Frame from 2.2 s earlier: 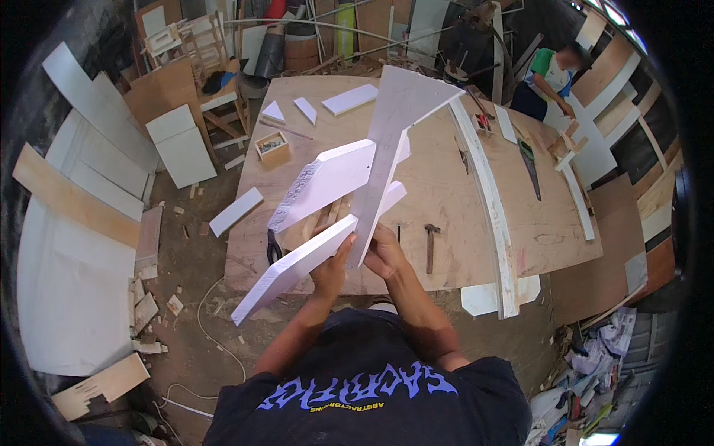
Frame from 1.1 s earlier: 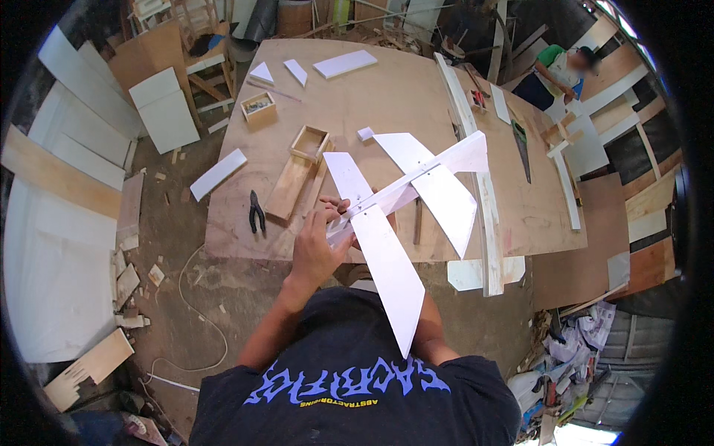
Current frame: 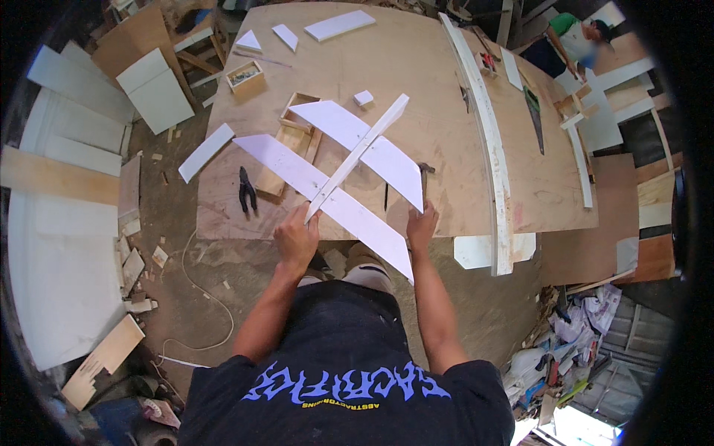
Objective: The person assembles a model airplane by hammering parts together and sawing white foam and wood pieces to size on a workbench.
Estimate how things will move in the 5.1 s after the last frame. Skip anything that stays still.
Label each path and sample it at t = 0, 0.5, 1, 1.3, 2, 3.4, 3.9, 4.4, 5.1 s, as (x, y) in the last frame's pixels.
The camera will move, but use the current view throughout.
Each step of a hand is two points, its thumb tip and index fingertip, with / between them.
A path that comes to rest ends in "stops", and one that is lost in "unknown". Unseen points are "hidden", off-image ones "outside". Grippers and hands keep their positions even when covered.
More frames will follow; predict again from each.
white foam model airplane: (346, 169) (356, 178) (367, 169) (373, 166) (374, 168) (375, 138) (361, 89) (345, 160) (357, 176)
wooden-handled hammer: (425, 186) (433, 184) (419, 199) (385, 188) (354, 174) (434, 214) (476, 206) (387, 192) (500, 312)
left hand: (316, 215)/(308, 206) (328, 213)/(324, 206) (346, 199)/(341, 190) (352, 197)/(345, 189) (352, 204)/(348, 192) (353, 169)/(345, 166) (343, 134)/(334, 144) (333, 208)/(313, 208) (362, 240)/(337, 230)
right hand: (408, 208)/(424, 200) (428, 203)/(435, 202) (417, 230)/(418, 229) (386, 223)/(391, 221) (372, 212)/(377, 194) (434, 245)/(426, 234) (452, 233)/(452, 214) (392, 219)/(391, 188) (405, 230)/(398, 204)

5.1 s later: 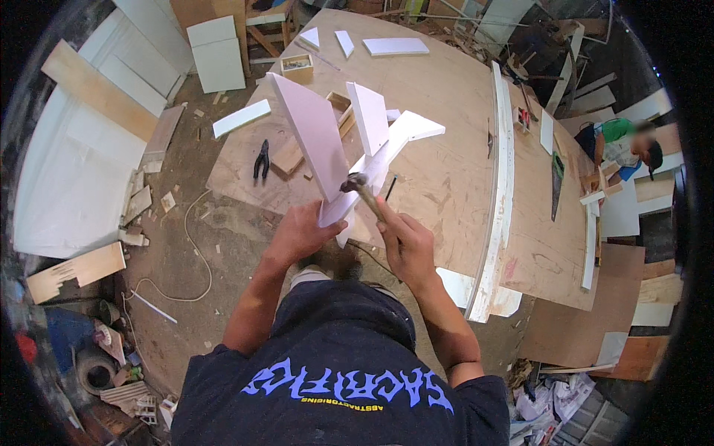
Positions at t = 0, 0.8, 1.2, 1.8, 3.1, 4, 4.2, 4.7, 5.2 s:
white foam model airplane: (359, 169) (365, 161) (368, 150) (374, 148) (366, 91) (370, 104) (366, 107) (361, 111) (354, 111)
wooden-handled hammer: (368, 198) (372, 198) (369, 186) (384, 176) (394, 156) (371, 138) (366, 142) (363, 143) (383, 152)
left hand: (344, 225)/(326, 212) (346, 216)/(329, 203) (347, 207)/(330, 192) (349, 198)/(330, 181) (344, 150)/(338, 152) (358, 164)/(340, 156) (357, 169)/(340, 159) (351, 171)/(333, 160) (347, 173)/(325, 162)
right hand: (382, 225)/(381, 197) (383, 220)/(382, 193) (380, 213)/(381, 185) (386, 201)/(397, 176) (390, 173)/(385, 161) (382, 166)/(381, 134) (378, 170)/(375, 138) (374, 172)/(372, 140) (380, 173)/(390, 147)

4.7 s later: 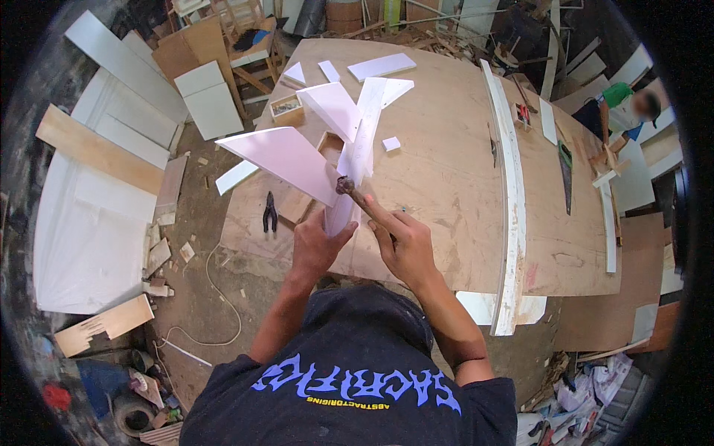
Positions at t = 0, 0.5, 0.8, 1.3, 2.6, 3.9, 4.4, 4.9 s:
white foam model airplane: (354, 158) (346, 160) (354, 156) (378, 194) (391, 213) (401, 218) stops
wooden-handled hammer: (359, 198) (381, 203) (404, 206) (443, 266) (408, 238) (399, 242) stops
left hand: (353, 224)/(335, 213) (350, 225)/(327, 216) (350, 225)/(323, 211) (351, 233)/(343, 223) (380, 242)/(369, 244) (390, 250)/(377, 249) stops
right hand: (375, 225)/(367, 195) (382, 225)/(387, 197) (390, 221)/(393, 216) (439, 267)/(434, 266) (402, 241)/(405, 237) (394, 242)/(398, 232) stops

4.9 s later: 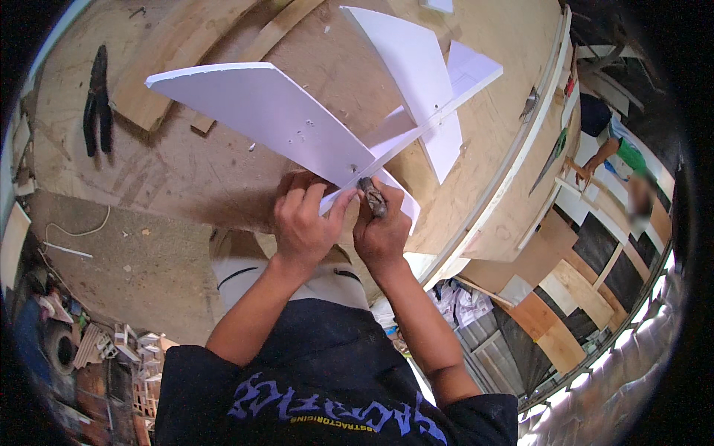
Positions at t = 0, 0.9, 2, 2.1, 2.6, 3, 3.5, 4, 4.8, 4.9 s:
white foam model airplane: (388, 145) (385, 144) (387, 144) (386, 144) (380, 141) (377, 132) (359, 116) (374, 93) (566, 155) (566, 157)
wooden-handled hammer: (374, 202) (376, 214) (365, 200) (365, 200) (359, 190) (387, 235) (433, 179) (444, 198) (550, 342) (551, 336)
left hand: (352, 195)/(327, 192) (349, 187)/(324, 177) (343, 192)/(327, 172) (342, 193)/(327, 170) (340, 185)/(317, 172) (346, 181)/(314, 169) (326, 172)/(293, 162) (310, 185)/(304, 162) (411, 276)/(395, 221) (405, 277)/(391, 229)
right hand: (360, 196)/(375, 179) (373, 197)/(372, 194) (355, 185)/(368, 187) (354, 186)/(368, 188) (348, 179)/(361, 177) (387, 229)/(401, 218) (432, 187)/(450, 171) (445, 204)/(458, 188) (528, 332)/(579, 313) (525, 328)/(576, 313)

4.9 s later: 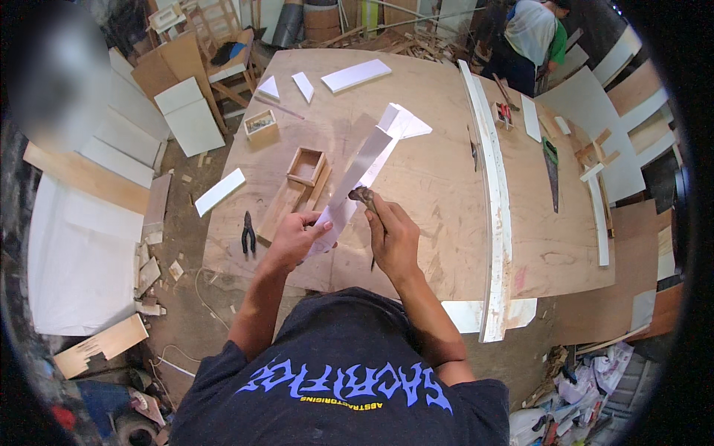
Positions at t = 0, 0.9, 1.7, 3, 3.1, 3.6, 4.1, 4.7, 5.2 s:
white foam model airplane: (361, 171) (350, 165) (342, 170) (329, 180) (325, 181) (336, 201) (346, 225) (423, 200) (408, 203)
wooden-handled hammer: (368, 203) (355, 198) (355, 204) hidden hidden (423, 268) stops
left hand: (329, 224)/(333, 223) (323, 220)/(326, 221) (320, 224)/(324, 223) (295, 239)/(309, 246) (294, 235)/(309, 242) (303, 254)/(306, 246) (297, 273)/(306, 265) (373, 227)/(372, 225) (360, 208)/(353, 201)
right hand: (370, 213)/(371, 190) (358, 207)/(358, 190) (352, 210)/(351, 192) (417, 229)/(413, 221) (421, 225)/(416, 216) (369, 267)/(384, 256) (417, 286)/(429, 277) (501, 199)/(502, 184) (497, 208)/(491, 198)

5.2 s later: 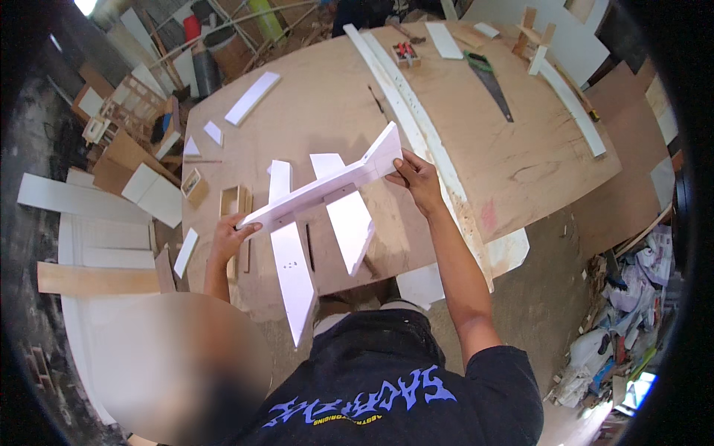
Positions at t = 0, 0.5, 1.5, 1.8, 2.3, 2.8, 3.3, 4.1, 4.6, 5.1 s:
white foam model airplane: (312, 198) (277, 230) (294, 218) (286, 218) (284, 219) (284, 219) (283, 220) (305, 222) stops
wooden-handled hammer: (370, 268) (370, 268) (359, 243) (386, 228) (387, 222) (397, 218) stops
left hand: (258, 227)/(255, 222) (238, 253)/(235, 247) (276, 235)/(273, 223) (302, 237)/(301, 225) (330, 258)/(327, 249) (298, 269)/(295, 264) (298, 225)/(289, 210) (317, 224)/(313, 212) (433, 287)/(434, 280) (489, 230)/(489, 226)
right hand: (395, 161)/(395, 151) (328, 193)/(331, 184) (370, 265)/(377, 254) (395, 249)/(403, 239) (396, 251)/(394, 238) (381, 253)/(380, 236) (360, 271)/(360, 260) (407, 295)/(411, 288) (476, 293)/(477, 282) (520, 246)/(519, 239)

